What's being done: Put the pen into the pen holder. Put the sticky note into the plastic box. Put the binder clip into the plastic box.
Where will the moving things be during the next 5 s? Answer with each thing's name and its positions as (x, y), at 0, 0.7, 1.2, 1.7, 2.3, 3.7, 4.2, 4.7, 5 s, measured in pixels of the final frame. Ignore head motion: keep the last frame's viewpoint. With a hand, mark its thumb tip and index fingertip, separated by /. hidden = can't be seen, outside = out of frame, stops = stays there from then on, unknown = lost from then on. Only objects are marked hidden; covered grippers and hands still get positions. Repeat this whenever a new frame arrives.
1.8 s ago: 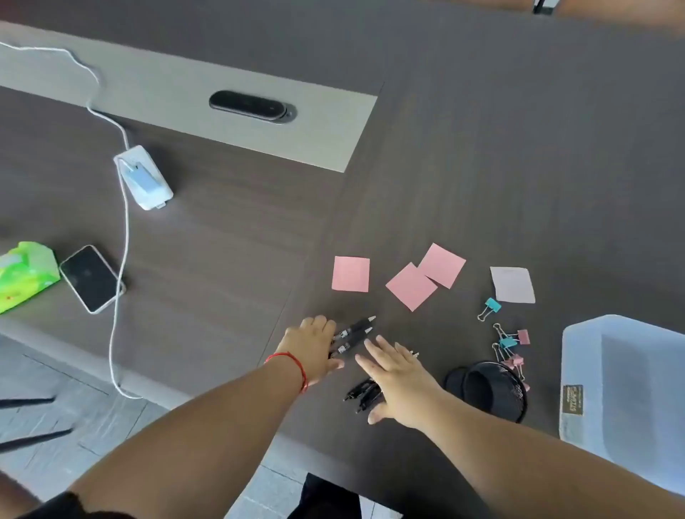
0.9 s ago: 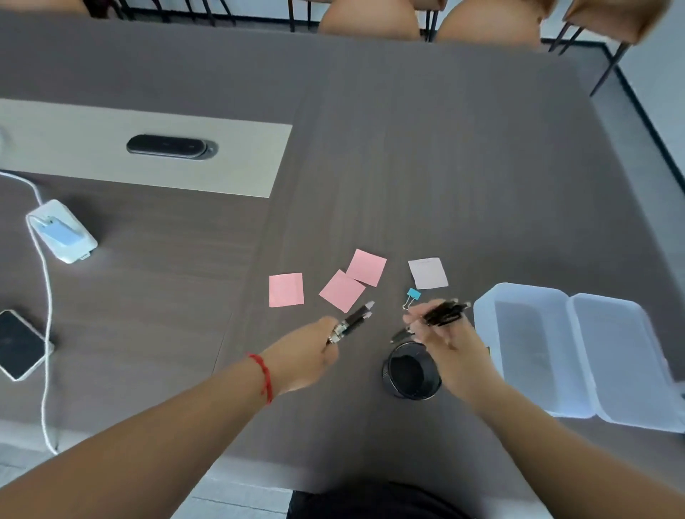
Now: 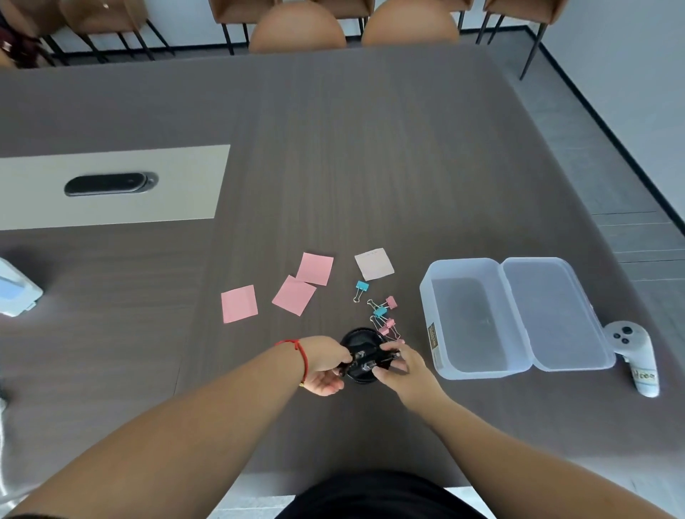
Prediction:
bunch of black pens: (351, 366) (350, 351) stops
pink sticky note: (239, 304) (239, 304) (242, 303) (304, 293) (294, 294) hidden (462, 302) hidden hidden
pink sticky note: (294, 295) (294, 295) (294, 295) (294, 295) (308, 303) hidden (472, 304) hidden hidden
pink sticky note: (315, 269) (315, 269) (315, 269) (319, 267) (323, 266) hidden (461, 304) (459, 320) (459, 320)
pale pink sticky note: (374, 264) (374, 264) (370, 264) (313, 262) (312, 272) hidden (463, 298) (459, 302) (459, 302)
left hand: (348, 359)/(343, 374) (277, 317)/(266, 322) (243, 305)/(216, 315) (299, 290)/(292, 293) (294, 299)/(270, 294) unknown
right hand: (374, 372)/(377, 353) (378, 282)/(382, 276) (373, 270)/(395, 267) (314, 268)/(318, 274) (323, 273)/(325, 277) unknown

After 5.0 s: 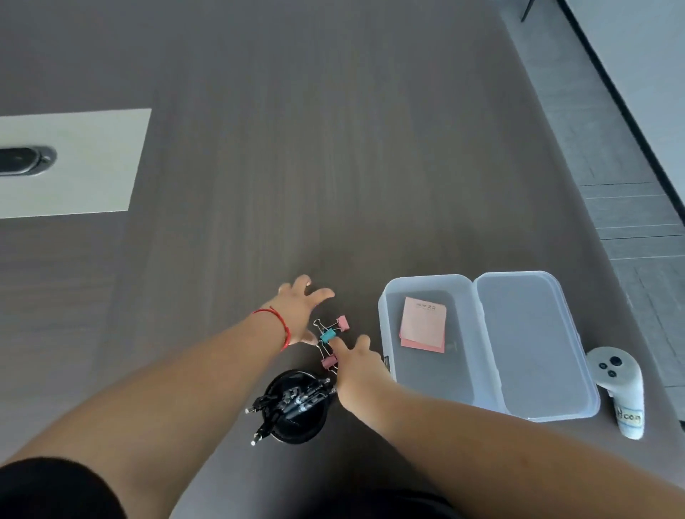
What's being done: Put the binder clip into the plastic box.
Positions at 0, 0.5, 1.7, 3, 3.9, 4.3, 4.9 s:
blue binder clip: hidden hidden (349, 307) (414, 345) stops
blue binder clip: (327, 336) (322, 335) hidden (421, 359) stops
pink binder clip: (341, 323) (333, 332) hidden (434, 351) stops
pink binder clip: (336, 351) (336, 351) (336, 351) (336, 351) (330, 352) (364, 307) hidden
pink binder clip: (329, 362) (329, 362) (329, 362) (329, 362) (310, 359) (352, 323) (389, 360)
pink binder clip: (329, 405) (329, 405) (329, 405) (324, 434) (404, 391) (435, 375) (435, 375)
left hand: (315, 342)/(330, 293) (309, 328)/(338, 321) (345, 306)/(341, 306) (325, 352)/(326, 328) (319, 344)/(319, 339) (349, 306)/(347, 305) (424, 356)/(430, 334)
right hand: (348, 387)/(334, 341) (339, 388)/(325, 352) (343, 391)/(336, 388) (330, 442)/(339, 419) (432, 367)/(428, 344) (460, 381)/(456, 348) (490, 403)/(485, 375)

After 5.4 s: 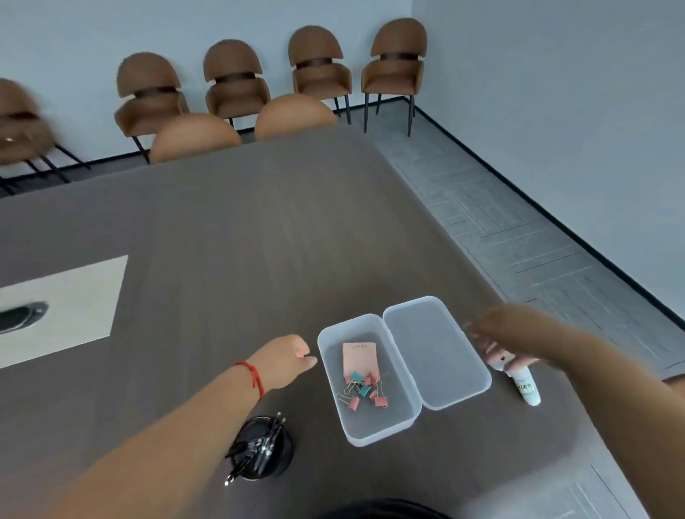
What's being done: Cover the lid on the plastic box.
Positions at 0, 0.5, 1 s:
clear plastic box lid: (437, 351) (439, 345) (370, 367)
left hand: (314, 359)/(306, 358) (344, 397)/(345, 391) (325, 405)/(316, 374)
right hand: (467, 329)/(472, 339) (450, 396)/(451, 388) (397, 439)/(401, 411)

